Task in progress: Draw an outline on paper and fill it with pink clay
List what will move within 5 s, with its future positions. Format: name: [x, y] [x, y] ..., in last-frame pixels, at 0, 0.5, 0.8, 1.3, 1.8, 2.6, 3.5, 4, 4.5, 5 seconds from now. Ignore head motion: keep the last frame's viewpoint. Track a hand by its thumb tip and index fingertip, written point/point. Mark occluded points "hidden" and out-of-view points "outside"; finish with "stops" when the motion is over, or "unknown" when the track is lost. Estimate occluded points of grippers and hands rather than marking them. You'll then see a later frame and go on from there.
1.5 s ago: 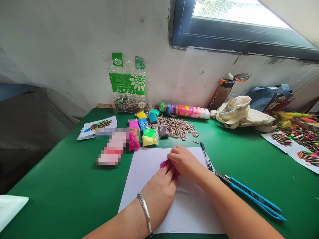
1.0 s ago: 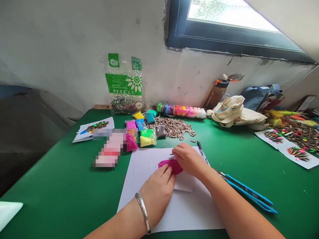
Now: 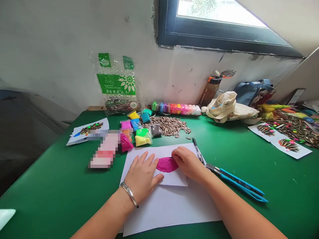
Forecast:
single sunflower seed: hidden hidden [170, 164] [171, 173] [171, 173] [170, 175] hidden hidden hidden hidden
right hand: [176, 155]/[173, 160] [175, 157]/[172, 161] [176, 165]/[168, 166] [177, 170]/[173, 173] [178, 171]/[174, 174] [177, 172]/[173, 176] [173, 173]/[171, 179] [170, 172]/[168, 178] [167, 171]/[166, 177] [167, 168]/[164, 173]

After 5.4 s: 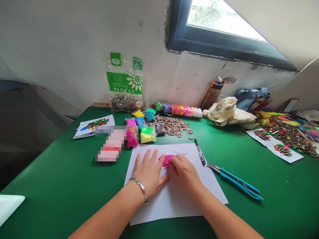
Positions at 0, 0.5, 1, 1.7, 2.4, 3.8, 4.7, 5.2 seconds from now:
right hand: [173, 164]/[172, 169] [185, 148]/[182, 149] [192, 161]/[183, 153] [184, 173]/[178, 167] [178, 175]/[173, 165] [159, 173]/[156, 158] [161, 168]/[160, 156] [168, 162]/[166, 151]

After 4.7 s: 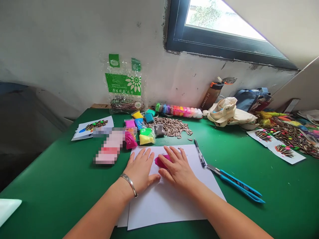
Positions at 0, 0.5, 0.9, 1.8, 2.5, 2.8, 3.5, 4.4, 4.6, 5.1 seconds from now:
right hand: [160, 170]/[159, 158] [168, 164]/[165, 153] [172, 160]/[169, 150] [178, 165]/[171, 161] [172, 171]/[166, 158] [170, 171]/[165, 157] [167, 178]/[160, 163] [164, 178]/[157, 163] [160, 180]/[154, 163] [160, 178]/[156, 163]

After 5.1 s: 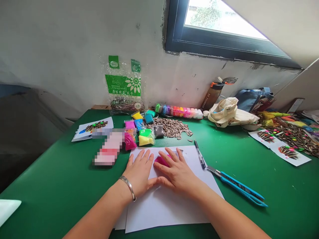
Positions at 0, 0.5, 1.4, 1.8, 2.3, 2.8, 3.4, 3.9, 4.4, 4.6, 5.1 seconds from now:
right hand: [159, 180]/[155, 165] [158, 176]/[155, 161] [162, 169]/[159, 160] [180, 158]/[174, 152] [179, 159]/[173, 156] [179, 161]/[173, 159] [178, 169]/[172, 166] [176, 175]/[170, 164] [171, 182]/[165, 166] stops

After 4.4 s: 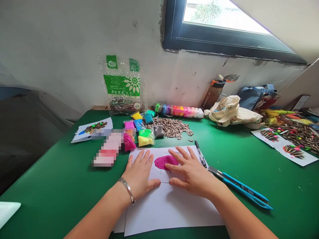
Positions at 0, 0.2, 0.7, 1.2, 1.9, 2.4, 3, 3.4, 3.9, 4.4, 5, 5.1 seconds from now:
right hand: [170, 184]/[164, 167] [169, 184]/[163, 169] [169, 182]/[164, 167] [169, 183]/[163, 167] [168, 184]/[162, 168] [180, 163]/[174, 154] [174, 171]/[168, 160] [170, 172]/[165, 159] [163, 171]/[161, 160] [161, 171]/[158, 158] [175, 164]/[171, 157] [175, 164]/[171, 157]

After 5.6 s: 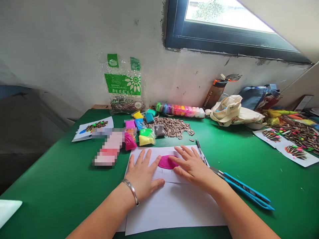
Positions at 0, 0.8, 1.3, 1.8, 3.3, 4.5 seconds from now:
right hand: [175, 169]/[169, 158] [171, 182]/[165, 168] [171, 185]/[164, 173] [175, 173]/[169, 163] [179, 171]/[174, 157] [171, 166]/[167, 162]

